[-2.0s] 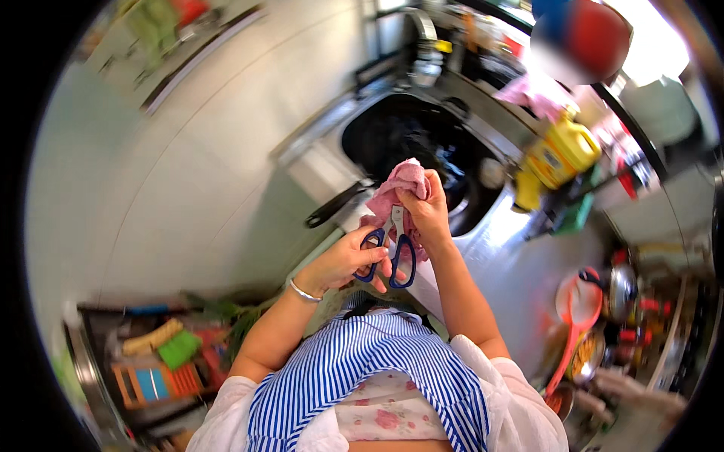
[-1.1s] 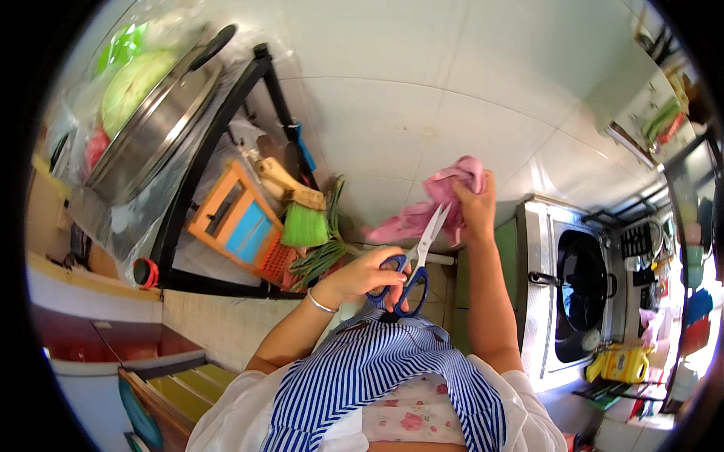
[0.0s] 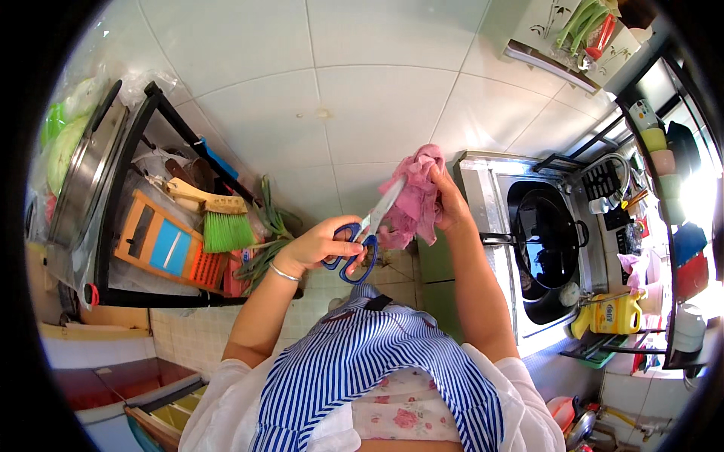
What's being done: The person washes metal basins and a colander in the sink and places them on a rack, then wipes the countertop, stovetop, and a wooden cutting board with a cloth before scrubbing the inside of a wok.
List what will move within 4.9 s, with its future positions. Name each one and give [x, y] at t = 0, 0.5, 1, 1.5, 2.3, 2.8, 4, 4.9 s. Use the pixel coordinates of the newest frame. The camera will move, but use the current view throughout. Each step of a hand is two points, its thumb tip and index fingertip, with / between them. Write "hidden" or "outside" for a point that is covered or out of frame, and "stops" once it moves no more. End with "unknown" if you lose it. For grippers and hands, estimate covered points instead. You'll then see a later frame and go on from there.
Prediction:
blue-handled scissors: [366, 232] [310, 250] [280, 226] [192, 137] [170, 150] hidden hidden hidden
dark pink cleaning cloth: [415, 198] [374, 228] [352, 217] [242, 183] [363, 248] [512, 368] [508, 329] [492, 343]
left hand: [361, 250]/[366, 242] [322, 239]/[320, 241] [247, 211]/[260, 219] [263, 268]/[264, 267] [310, 256]/[312, 256] [431, 271]/[432, 272] [431, 233]/[432, 235] [444, 238]/[444, 239]
right hand: [433, 166]/[417, 159] [362, 228]/[352, 201] [347, 202]/[338, 177] [246, 150]/[249, 140] [363, 234]/[373, 214] [515, 355]/[529, 350] [503, 307]/[517, 311] [473, 331]/[483, 321]

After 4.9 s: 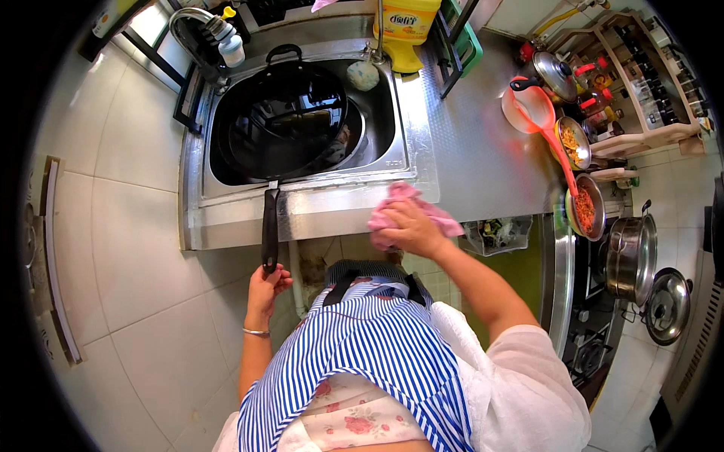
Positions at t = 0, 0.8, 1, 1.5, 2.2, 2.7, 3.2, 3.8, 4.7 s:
dark pink cleaning cloth: [407, 215] [442, 159] [440, 158] [446, 134] [402, 103] [407, 160] [322, 194] [329, 219] [240, 212]
left hand: [278, 270]/[280, 267] [295, 263]/[298, 261] [298, 268]/[300, 266] [298, 267]/[300, 265] [300, 284]/[302, 282] [296, 290]/[299, 288] [284, 301]/[287, 298] [283, 245]/[286, 233] [321, 246]/[309, 230]
right hand: [389, 239]/[377, 229] [454, 136]/[459, 112] [421, 166]/[429, 129] [452, 128]/[450, 110] [384, 129]/[383, 108] [403, 180]/[408, 165] [320, 236]/[306, 210] [355, 241]/[329, 228] [269, 223]/[248, 229]

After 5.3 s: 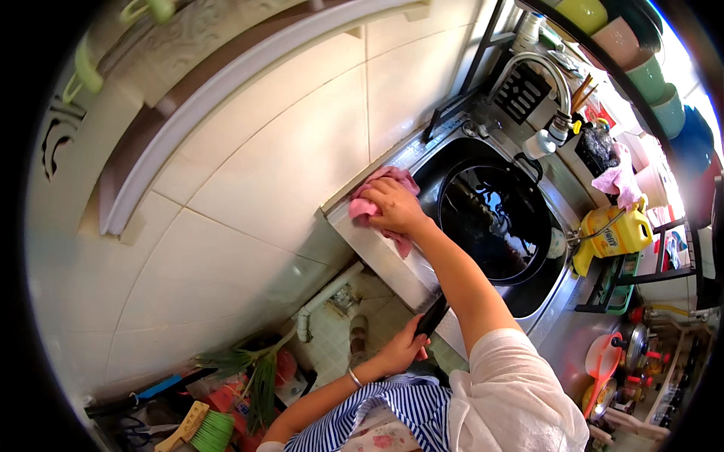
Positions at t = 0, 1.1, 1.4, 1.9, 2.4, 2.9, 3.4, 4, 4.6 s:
dark pink cleaning cloth: [384, 200] [560, 204] [564, 213] [556, 190] [547, 192] [500, 131] [495, 121] [502, 191] [451, 144]
black wok: [493, 221] [492, 218] [490, 221] [483, 221] [489, 230] [469, 224] [470, 222] [485, 222] [487, 226]
left hand: [425, 337]/[424, 317] [400, 324]/[410, 309] [393, 332]/[400, 313] [389, 341]/[393, 317] [394, 346]/[401, 320] [395, 344]/[399, 319] [391, 346]/[393, 319] [399, 332]/[411, 306] [395, 335]/[407, 310]
right hand: [374, 211]/[371, 192] [571, 194]/[582, 189] [561, 196]/[576, 203] [540, 166]/[546, 169] [544, 176]/[542, 169] [498, 134]/[499, 128] [482, 125]/[482, 111] [510, 183]/[501, 173] [433, 153]/[440, 141]

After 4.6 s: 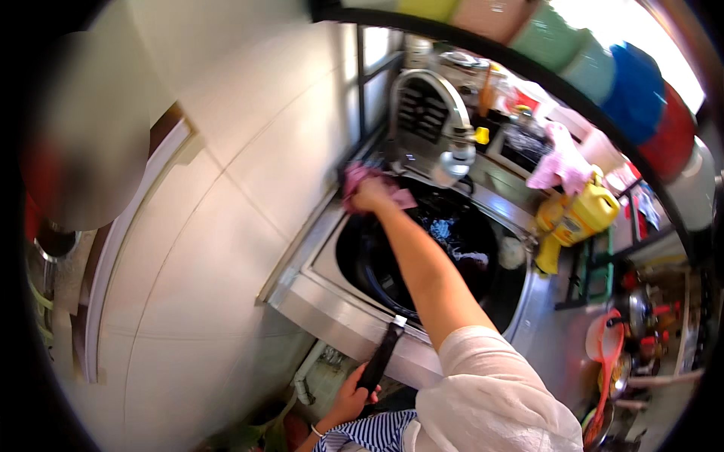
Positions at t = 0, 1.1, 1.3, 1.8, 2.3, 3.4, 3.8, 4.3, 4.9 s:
dark pink cleaning cloth: [368, 188] [541, 330] [567, 297] [587, 264] [565, 292] [574, 388] [586, 345] [582, 328] [552, 384]
black wok: [428, 257] [418, 244] stops
orange plastic water ladle: [604, 338] [604, 338] [604, 338] [604, 338] [604, 338] [597, 329] [563, 332] [548, 332] [548, 336]
left hand: [364, 392]/[368, 365] [381, 353]/[390, 333] [426, 370]/[436, 353] [418, 382]/[422, 365] [451, 367]/[460, 352] [581, 357]/[575, 362] [536, 366]/[527, 370] [515, 369]/[507, 373] [507, 375]/[501, 376]
right hand: [353, 204]/[357, 188] [528, 329]/[553, 316] [563, 288]/[582, 286] [582, 256]/[594, 254] [560, 286]/[569, 273] [560, 398]/[576, 389] [576, 350]/[589, 341] [572, 326]/[582, 320] [547, 391]/[557, 383]

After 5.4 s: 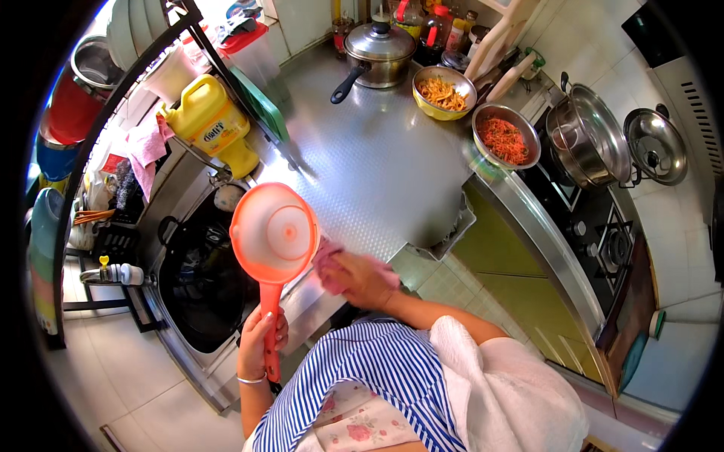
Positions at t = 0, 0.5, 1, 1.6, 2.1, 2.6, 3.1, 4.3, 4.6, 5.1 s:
dark pink cleaning cloth: [345, 269] [362, 163] [307, 82] [308, 134] [320, 67] [354, 124] [396, 162] [539, 196] [524, 148] [495, 146]
orange plastic water ladle: [274, 233] [247, 218] [282, 219] [305, 200] [319, 189] [329, 154] [314, 101] [308, 95] stops
steel bowl of red shredded vegetables: [506, 138] [506, 138] [506, 138] [506, 138] [506, 138] [506, 138] [506, 138] [505, 138] [457, 164] [373, 150]
left hand: [272, 314]/[280, 311] [257, 301]/[265, 300] [292, 297]/[294, 296] [313, 280]/[316, 282] [324, 269]/[321, 258] [330, 229]/[333, 231] [316, 145]/[317, 152] [478, 158]/[478, 158] [410, 197]/[411, 192] [336, 201]/[336, 195]
right hand: [344, 280]/[331, 267] [349, 178]/[345, 155] [301, 83]/[310, 66] [328, 133]/[315, 117] [325, 62]/[323, 55] [363, 131]/[354, 113] [407, 175]/[403, 154] [543, 198]/[547, 185] [530, 150]/[536, 138] [483, 122]/[489, 113]

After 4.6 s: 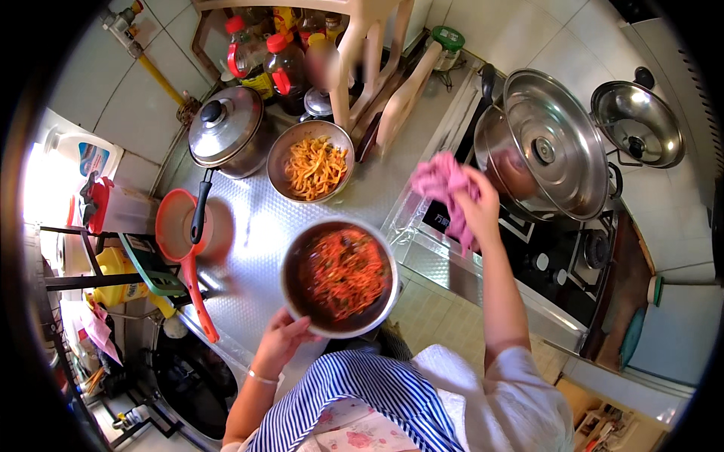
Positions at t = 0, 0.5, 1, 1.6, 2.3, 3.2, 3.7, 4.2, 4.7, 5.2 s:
dark pink cleaning cloth: [447, 190] [410, 190] [356, 244] [342, 237] [323, 196] [447, 242] [549, 314] [588, 321] [525, 344] [555, 231]
steel bowl of red shredded vegetables: [340, 277] [250, 286] [245, 282] [248, 309] [246, 301] [268, 265] stops
left hand: [306, 316]/[309, 304] [246, 329]/[246, 320] [245, 320]/[243, 312] [250, 346]/[248, 337] [252, 340]/[251, 331] [266, 331]/[269, 322] [429, 348]/[432, 347] [418, 350]/[419, 349] [423, 351]/[426, 350] [416, 365]/[418, 363]
right hand: [455, 190]/[462, 170] [387, 163]/[395, 147] [348, 233]/[345, 210] [333, 233]/[314, 196] [313, 199]/[301, 184] [437, 230]/[440, 214] [546, 318]/[552, 306] [590, 317]/[600, 310] [527, 336]/[531, 328] [552, 231]/[563, 213]

